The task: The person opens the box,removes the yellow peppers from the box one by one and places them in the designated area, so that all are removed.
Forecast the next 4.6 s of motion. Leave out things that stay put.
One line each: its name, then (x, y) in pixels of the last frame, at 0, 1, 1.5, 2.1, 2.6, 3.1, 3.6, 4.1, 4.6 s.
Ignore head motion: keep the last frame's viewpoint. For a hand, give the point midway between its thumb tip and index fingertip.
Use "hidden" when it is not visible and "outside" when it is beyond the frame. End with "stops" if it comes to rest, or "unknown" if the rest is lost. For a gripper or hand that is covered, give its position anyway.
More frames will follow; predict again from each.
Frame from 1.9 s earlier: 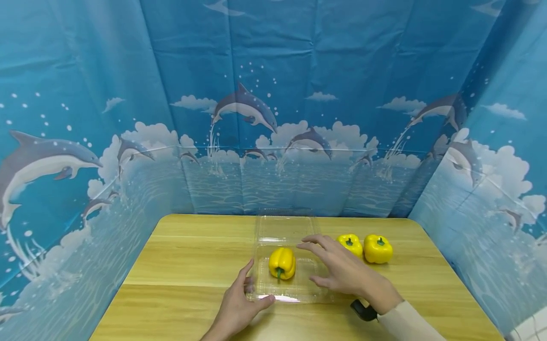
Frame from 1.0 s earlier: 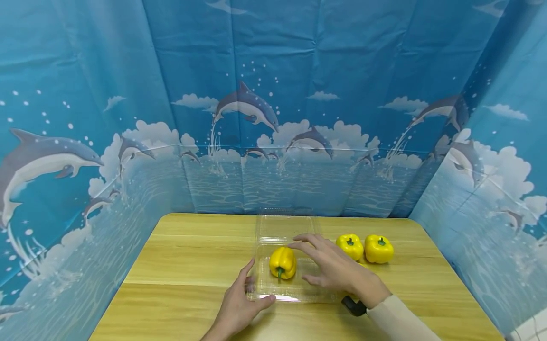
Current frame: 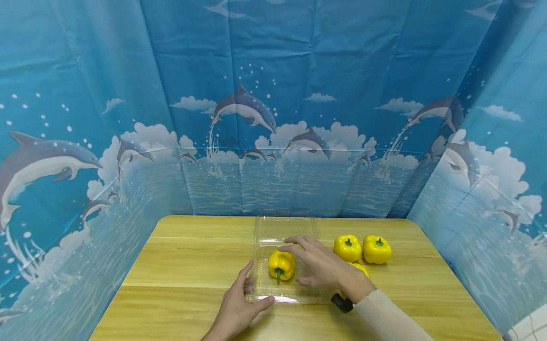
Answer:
right hand: (295, 264) (289, 268) stops

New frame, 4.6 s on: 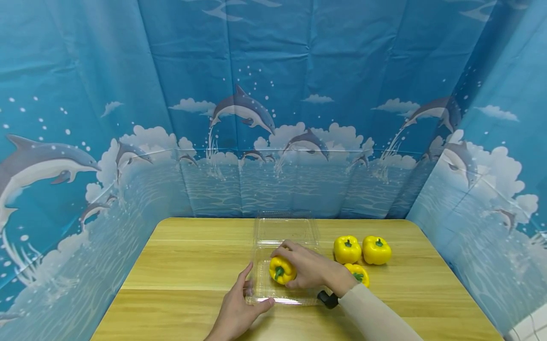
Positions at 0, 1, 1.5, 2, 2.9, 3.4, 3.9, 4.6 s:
yellow bell pepper: (282, 269) (283, 267) (287, 266) (291, 263) (296, 261) (300, 258) (310, 255) (330, 250)
right hand: (287, 272) (287, 268) (290, 268) (293, 265) (299, 261) (302, 257) (312, 252) (332, 248)

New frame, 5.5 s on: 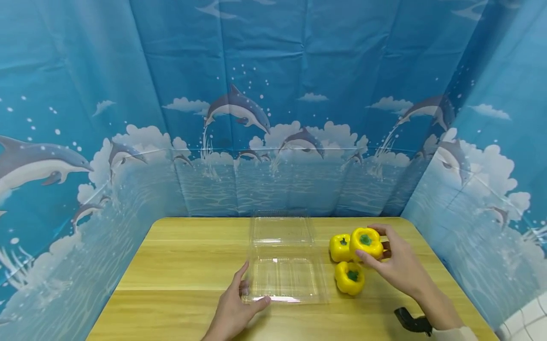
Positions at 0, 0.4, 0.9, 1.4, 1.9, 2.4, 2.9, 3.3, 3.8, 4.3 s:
yellow bell pepper: (367, 244) (379, 245) (387, 251) (387, 254) (386, 261) (385, 267) (383, 271) stops
right hand: (371, 237) (384, 238) (392, 244) (394, 247) (393, 254) (391, 260) (389, 263) (388, 264) stops

